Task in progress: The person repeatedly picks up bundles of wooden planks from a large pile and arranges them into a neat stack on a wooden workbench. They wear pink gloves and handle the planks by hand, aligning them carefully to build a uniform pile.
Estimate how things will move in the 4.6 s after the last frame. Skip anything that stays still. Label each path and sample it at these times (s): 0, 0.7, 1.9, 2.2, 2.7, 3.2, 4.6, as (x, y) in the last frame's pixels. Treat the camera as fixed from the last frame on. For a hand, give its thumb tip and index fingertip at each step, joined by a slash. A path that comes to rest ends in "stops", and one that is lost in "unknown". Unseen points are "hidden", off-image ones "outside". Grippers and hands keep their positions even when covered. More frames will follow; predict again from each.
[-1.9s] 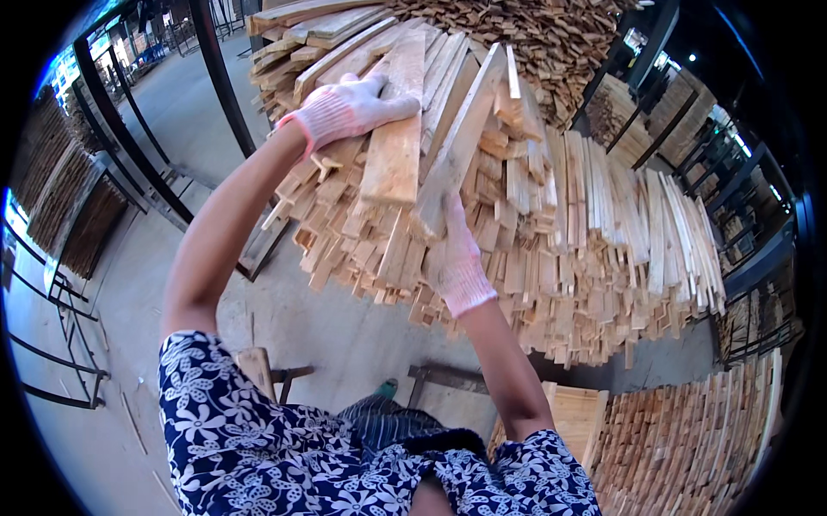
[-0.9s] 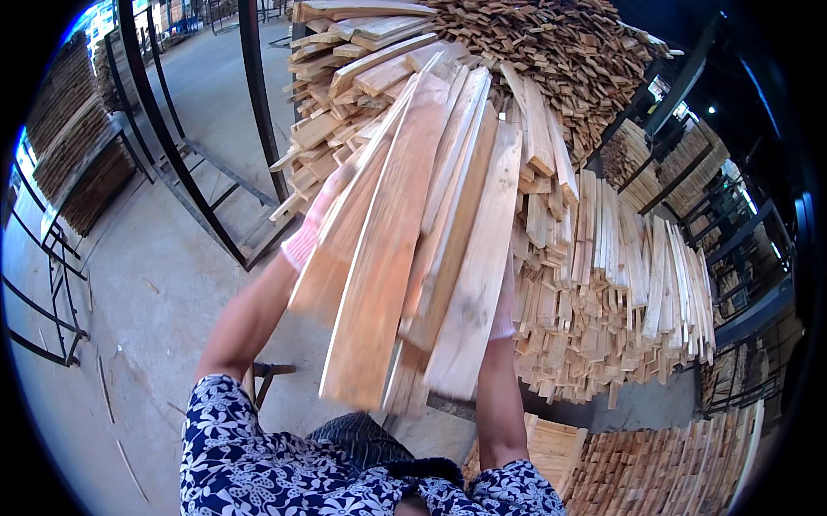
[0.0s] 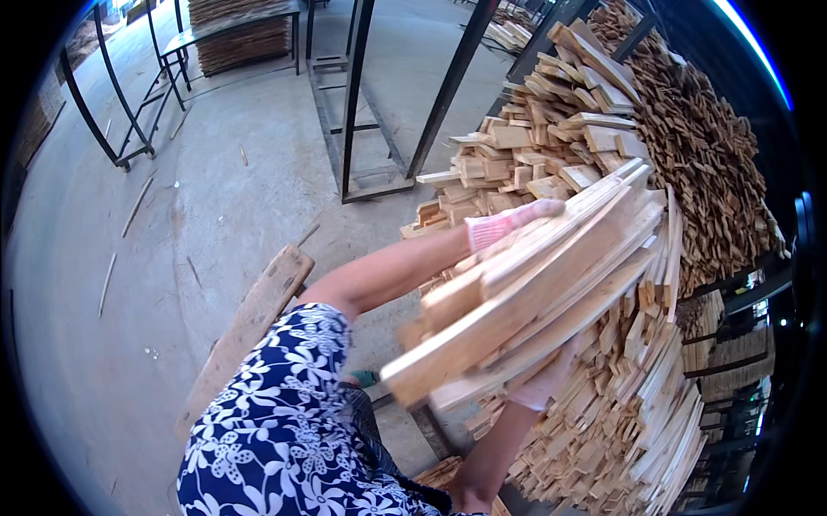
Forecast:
bundle of wooden planks: (536, 277) (429, 427) outside outside outside stops
left hand: (555, 204)/(560, 220) (393, 343)/(419, 354) outside outside (440, 512)/(477, 508) stops
right hand: (582, 332)/(569, 310) (457, 486)/(473, 451) outside outside outside outside outside

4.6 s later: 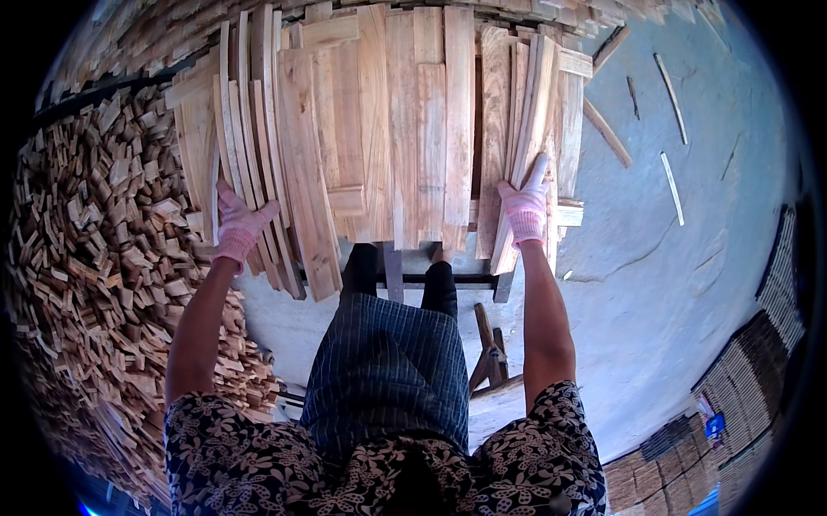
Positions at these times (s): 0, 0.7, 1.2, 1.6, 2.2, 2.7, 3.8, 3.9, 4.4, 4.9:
bundle of wooden planks: (381, 148) (388, 143) (388, 147) (311, 154) (281, 166) (355, 149) (363, 161) (369, 151) (409, 150) (412, 153)
left hand: (273, 206)/(216, 182) (267, 207)/(213, 184) (273, 206)/(216, 184) (245, 206)/(208, 185) (247, 206)/(222, 194) (413, 207)/(383, 179) (421, 175)/(398, 155) (426, 183)/(403, 156) (482, 184)/(450, 150) (496, 177)/(465, 137)
right hand: (503, 185)/(547, 158) (496, 174)/(517, 144) (497, 168)/(508, 142) (555, 210)/(572, 179) (304, 206)/(353, 149) (462, 212)/(503, 178) (416, 154)/(468, 123) (420, 161)/(468, 130) (551, 196)/(572, 163) (568, 158)/(571, 149)

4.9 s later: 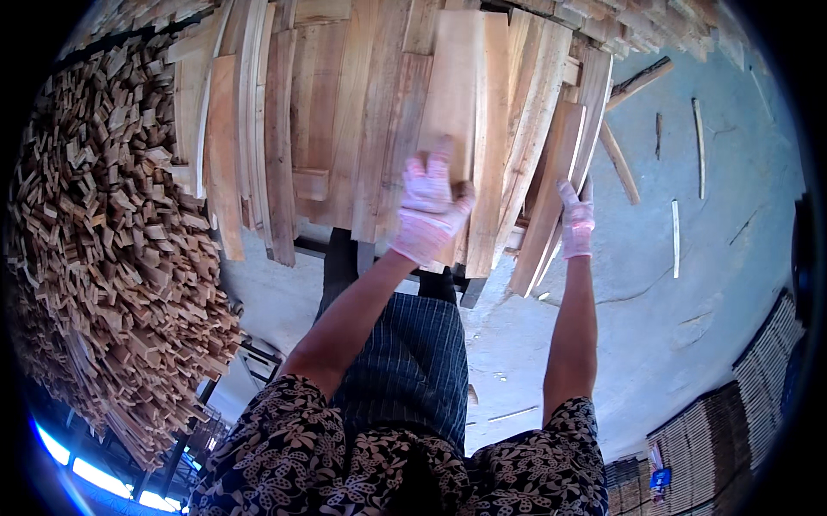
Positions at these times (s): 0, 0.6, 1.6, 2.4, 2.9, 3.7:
bundle of wooden planks: (388, 142) (369, 143) (272, 131) (291, 126) (340, 123) (293, 113)
left hand: (468, 186)/(441, 136) (492, 198)/(468, 147) (211, 126)/(194, 107) (257, 180)/(226, 152) (216, 159)/(194, 131) (235, 136)/(226, 128)
right hand: (562, 181)/(570, 171) (550, 166)/(580, 166) (400, 156)/(442, 137) (436, 140)/(465, 112) (504, 173)/(535, 132) (363, 121)/(381, 84)

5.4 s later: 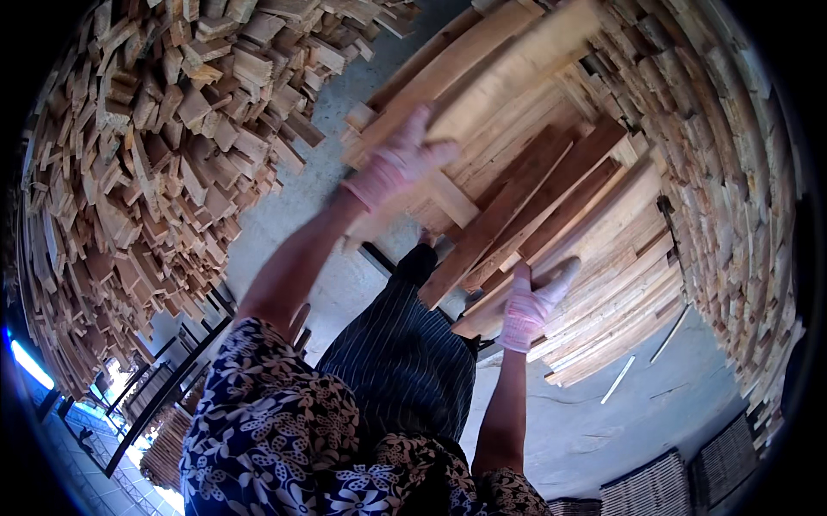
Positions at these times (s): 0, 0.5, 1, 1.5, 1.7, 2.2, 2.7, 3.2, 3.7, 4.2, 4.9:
bundle of wooden planks: (517, 181) (499, 143) (508, 143) (509, 145) (504, 147) (502, 143) (510, 144) (502, 160) (497, 203) (521, 200) (518, 181)
left hand: (462, 146)/(439, 106) (426, 55)/(415, 53) (413, 70)/(400, 36) (429, 78)/(429, 45) (433, 68)/(427, 43) (450, 61)/(422, 34) (459, 59)/(436, 31) (444, 53)/(433, 25) (516, 207)/(519, 161) (553, 189)/(549, 133) (518, 139)/(538, 114)
right hand: (522, 261)/(571, 257) (494, 152)/(530, 153) (503, 148)/(531, 156) (502, 149)/(527, 155) (507, 146)/(534, 157) (499, 147)/(527, 152) (463, 110)/(511, 115) (464, 126)/(497, 111) (535, 228)/(580, 223) (542, 247)/(590, 238) (543, 218)/(578, 198)

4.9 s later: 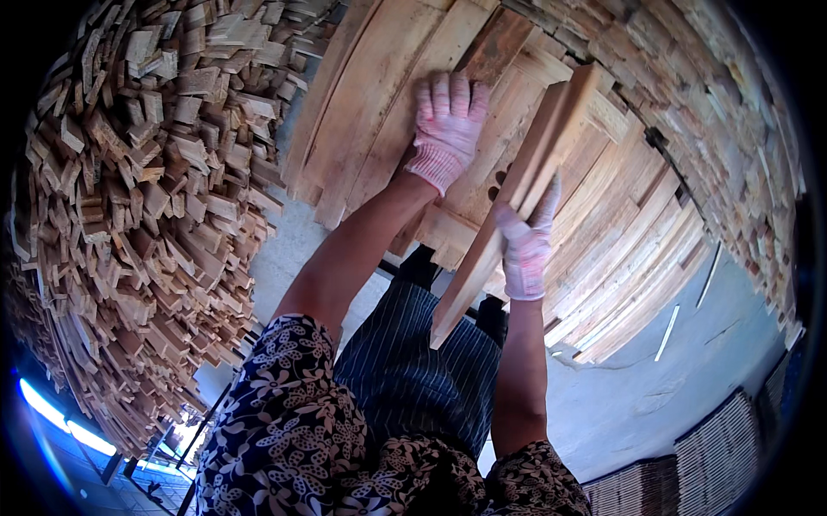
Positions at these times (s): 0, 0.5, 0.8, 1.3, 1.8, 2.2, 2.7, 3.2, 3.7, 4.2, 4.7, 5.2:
bundle of wooden planks: (491, 161) (487, 143) (474, 136) (498, 156) stops
dark-stained wooden plank: hidden hidden hidden hidden (388, 81) (389, 78) (389, 79) (361, 113) (598, 273) hidden hidden hidden
left hand: (465, 120)/(473, 87) (313, 90)/(314, 84) (341, 98)/(330, 93) (367, 111)/(348, 96) (321, 137)/(303, 124) (340, 127)/(335, 113) (364, 108)/(338, 86) (317, 128)/(323, 108) (403, 202)/(399, 177) (314, 288)/(310, 264) (75, 360)/(69, 362) (81, 361)/(71, 354)
right hand: (500, 201)/(543, 165) (513, 153)/(535, 150) (482, 128)/(525, 135) (511, 144)/(552, 158) (504, 141)/(547, 162) (507, 150)/(551, 160) (502, 138)/(545, 158) (473, 156)/(513, 129) (547, 349)/(553, 331) (567, 246)/(576, 225) (488, 283)/(492, 262) (391, 212)/(394, 206)

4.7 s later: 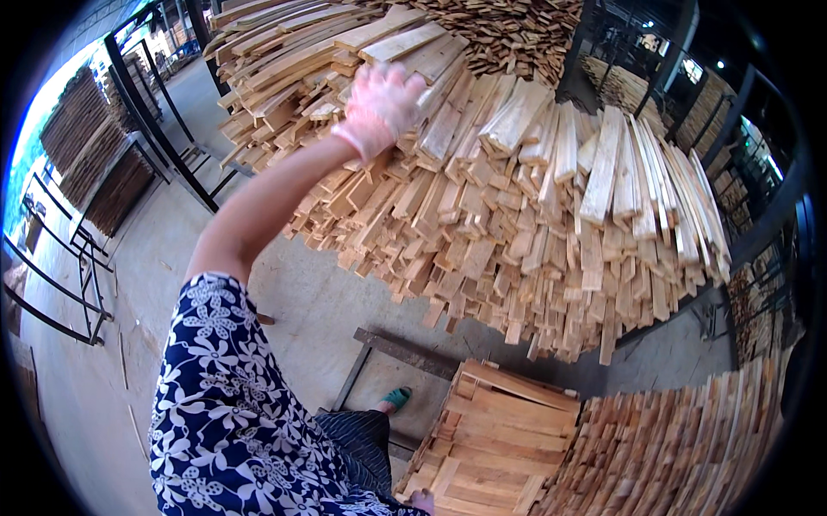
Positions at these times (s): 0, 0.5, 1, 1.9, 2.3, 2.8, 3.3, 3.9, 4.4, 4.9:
narrow pale wooden plank: (411, 84) (426, 92) (414, 391) (506, 407) (533, 392) (517, 382) (520, 385) (517, 388) (525, 382) (526, 383)
left hand: (416, 106)/(414, 87) (411, 118)/(421, 100) (354, 431)/(367, 404) (470, 422)/(480, 396) (495, 394)/(510, 382) (493, 383)/(501, 368) (494, 383)/(498, 370) (514, 395)/(517, 373) (520, 392)/(522, 370) (452, 435)/(463, 412)
right hand: (421, 480)/(428, 477) (458, 423)/(458, 422) (422, 361)/(453, 355) (487, 417)/(496, 421) (499, 455)/(506, 472) (496, 452)/(504, 470) (494, 453)/(502, 471) (496, 453)/(502, 472) (496, 445)/(504, 464) (499, 441)/(509, 446)

